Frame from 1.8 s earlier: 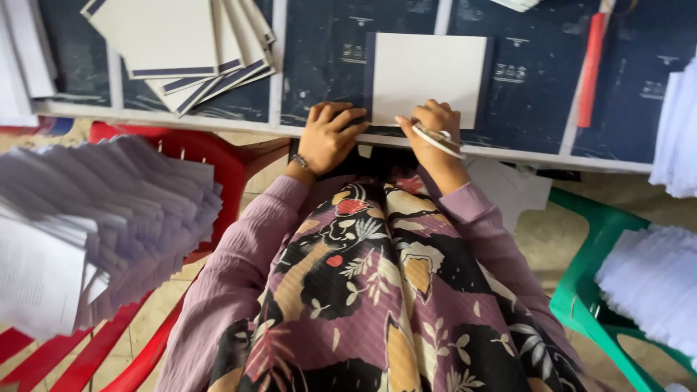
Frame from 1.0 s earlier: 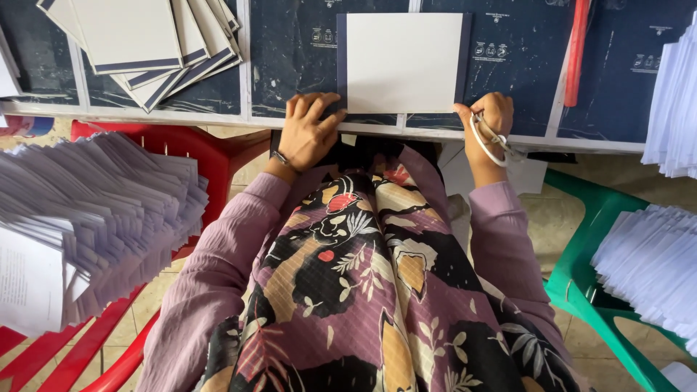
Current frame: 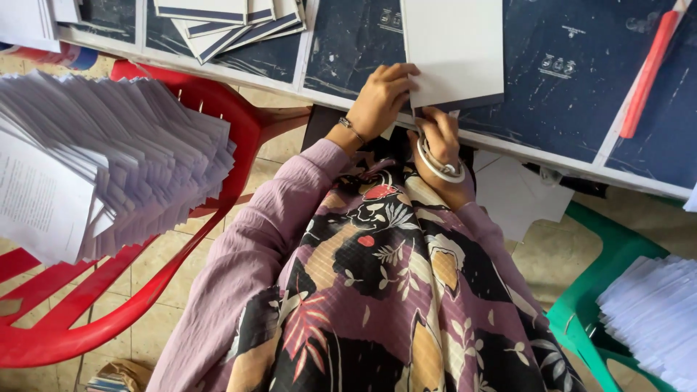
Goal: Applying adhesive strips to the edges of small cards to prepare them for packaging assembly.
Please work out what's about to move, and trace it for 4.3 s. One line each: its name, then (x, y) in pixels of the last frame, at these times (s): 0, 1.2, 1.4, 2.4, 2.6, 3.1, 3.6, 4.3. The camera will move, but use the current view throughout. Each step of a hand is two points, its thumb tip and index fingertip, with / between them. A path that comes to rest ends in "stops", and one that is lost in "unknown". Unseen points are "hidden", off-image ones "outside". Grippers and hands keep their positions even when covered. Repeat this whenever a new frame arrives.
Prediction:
white tape roll: (440, 161) (533, 126) (530, 127) (465, 172) (427, 160) (435, 150) (483, 129) (562, 113)
left hand: (404, 92)/(416, 90) (408, 112)/(411, 115) (409, 113)/(409, 118) (420, 107)/(421, 113) (390, 96)/(399, 91) (396, 104)/(402, 108) (402, 106)/(402, 105) (400, 118)/(401, 114)
right hand: (412, 130)/(415, 119) (497, 98)/(509, 105) (496, 97)/(509, 107) (434, 137)/(445, 143) (397, 131)/(401, 117) (416, 109)/(411, 109) (453, 95)/(461, 93) (523, 85)/(552, 78)

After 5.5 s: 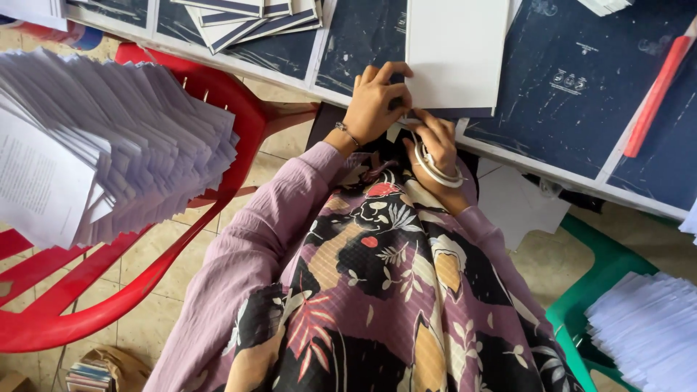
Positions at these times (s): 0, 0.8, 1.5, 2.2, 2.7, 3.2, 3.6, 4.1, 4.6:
white tape roll: (437, 164) (471, 151) (520, 146) (513, 172) (506, 153) (583, 67) (590, 16) (519, 151) (469, 129)
white card with navy edges: (455, 49) (454, 48) (451, 52) (450, 55) (445, 57) (413, 39) outside outside outside
white card with navy edges: hidden hidden hidden hidden outside outside outside (485, 59) (495, 65)
left hand: (405, 104)/(405, 109) (405, 111)/(406, 113) (413, 135)/(423, 119) (483, 120)/(474, 114) (476, 144)/(484, 82) (385, 84)/(424, 63) outside (396, 82)/(410, 71) (411, 93)/(414, 91)
right hand: (408, 135)/(408, 125) (446, 114)/(457, 109) (488, 115)/(515, 115) (508, 125)/(508, 140) (484, 120)/(494, 121) (536, 35)/outside outside (489, 106)/(480, 124) (434, 95)/(439, 113)

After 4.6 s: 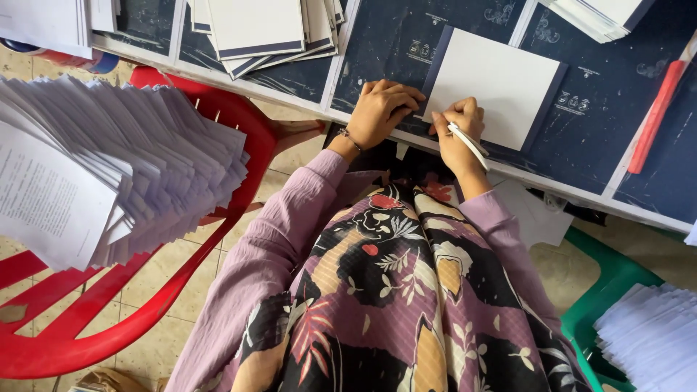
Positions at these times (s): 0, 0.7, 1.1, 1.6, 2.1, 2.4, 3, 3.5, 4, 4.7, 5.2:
white tape roll: (468, 145) (502, 156) (557, 180) (544, 183) (535, 202) (473, 190) (466, 179) (519, 167) (545, 163) (531, 187) (446, 179)
white card with navy edges: (492, 89) (518, 86) (516, 89) (519, 92) (516, 97) (511, 86) (495, 81) (500, 79) (499, 82) (502, 90) (489, 99)
left hand: (413, 112)/(415, 110) (413, 117)/(411, 110) (410, 116)/(407, 110) (429, 135)/(437, 126) (485, 160)/(499, 148) (436, 112)/(448, 113) (427, 133)/(434, 140) (433, 138)/(434, 137) (432, 145)/(429, 140) (476, 148)/(480, 148) (411, 127)/(415, 129)
right hand: (434, 113)/(439, 130) (470, 125)/(477, 132) (520, 142)/(537, 152) (514, 143)/(547, 147) (508, 157)/(527, 173) (447, 154)/(453, 150) (451, 142)/(447, 139) (493, 132)/(501, 130) (510, 133)/(529, 139) (500, 150)/(515, 164) (418, 152)/(419, 139)

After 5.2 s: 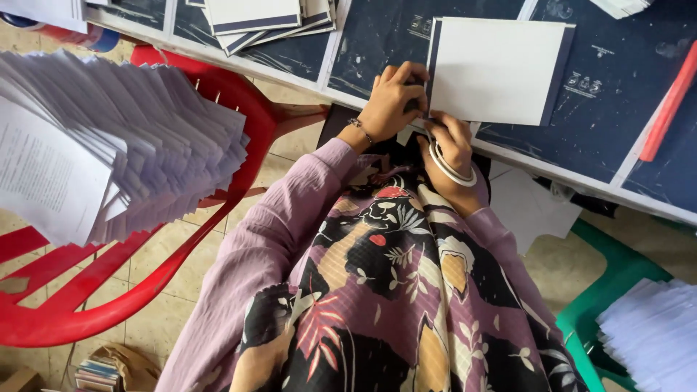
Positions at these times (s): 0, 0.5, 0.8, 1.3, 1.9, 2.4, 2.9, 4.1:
white tape roll: (451, 164) (453, 158) (507, 152) (580, 149) (561, 157) (549, 188) (464, 171) (469, 164)
white card with navy edges: (499, 72) (499, 72) (496, 68) (490, 71) (492, 71) (497, 75) (479, 56) (482, 47)
left hand: (416, 110)/(421, 111) (424, 116)/(422, 113) (420, 112)/(421, 113) (414, 121)/(415, 112) (492, 149)/(517, 120) (465, 122)/(467, 125) (438, 124)/(436, 123) (432, 132)/(430, 121)
right hand: (423, 135)/(424, 121) (440, 122)/(435, 122) (482, 116)/(486, 118) (544, 118)/(559, 121) (541, 120)/(559, 128) (517, 147)/(534, 160) (439, 142)/(441, 133) (452, 127)/(449, 132)

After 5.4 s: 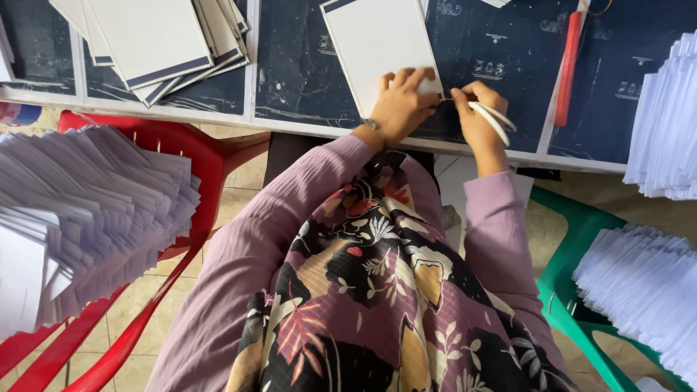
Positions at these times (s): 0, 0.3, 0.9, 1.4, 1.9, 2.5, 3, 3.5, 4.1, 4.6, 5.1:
white tape roll: (492, 122) (478, 149) (478, 135) (499, 42) (482, 47) (424, 133) (411, 133) (410, 131) (412, 139) (501, 148) (488, 156)
white card with navy edges: (382, 52) (382, 59) (367, 74) (283, 15) (121, 8) (144, 44) stops
white card with navy edges: hidden hidden outside outside outside (382, 78) (389, 78) (387, 77) (400, 75) (415, 74) (419, 79)
left hand: (434, 113)/(433, 106) (437, 97)/(431, 92) (426, 134)/(420, 76) (251, 65)/(277, 33) (204, 88)/(191, 50) (354, 125)/(355, 105) (350, 112)/(349, 110) (349, 108)/(348, 106) (352, 115)/(347, 111) (349, 116)/(344, 110) (379, 139)/(388, 120)
right hand: (453, 89)/(459, 97) (467, 104)/(463, 122) (442, 107)/(444, 111) (454, 25)/outside (458, 12)/outside (380, 112)/(383, 131) (372, 107)/(380, 127) (370, 105)/(376, 125) (380, 110)/(391, 119) (460, 124)/(474, 124) (457, 125)/(475, 128)

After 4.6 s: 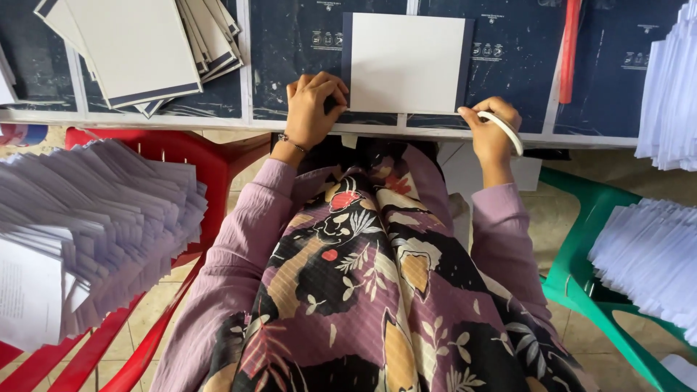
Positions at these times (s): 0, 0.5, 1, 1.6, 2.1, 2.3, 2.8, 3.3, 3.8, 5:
white tape roll: (502, 132) (489, 141) (484, 155) (399, 165) (398, 153) (401, 151) (477, 95) (464, 112) (458, 145) (390, 161)
white card with navy edges: (407, 63) (412, 68) (417, 73) (352, 65) (351, 62) (352, 58) (356, 55) (359, 56) (360, 73) (351, 73)
left hand: (345, 112)/(340, 106) (377, 133)/(385, 112) (425, 137)/(434, 117) (356, 121)/(357, 122) (363, 118)/(360, 121) (361, 118)/(361, 119) (360, 120)/(360, 121) (373, 137)/(377, 116) (403, 122)/(405, 118) (355, 123)/(352, 123)
right hand: (459, 111)/(473, 110) (455, 112)/(474, 114) (453, 121)/(469, 132) (366, 143)/(363, 129) (377, 121)/(367, 116) (378, 117)/(368, 109) (434, 82)/(447, 87) (432, 87)/(446, 89) (420, 116)/(437, 125) (358, 136)/(355, 133)

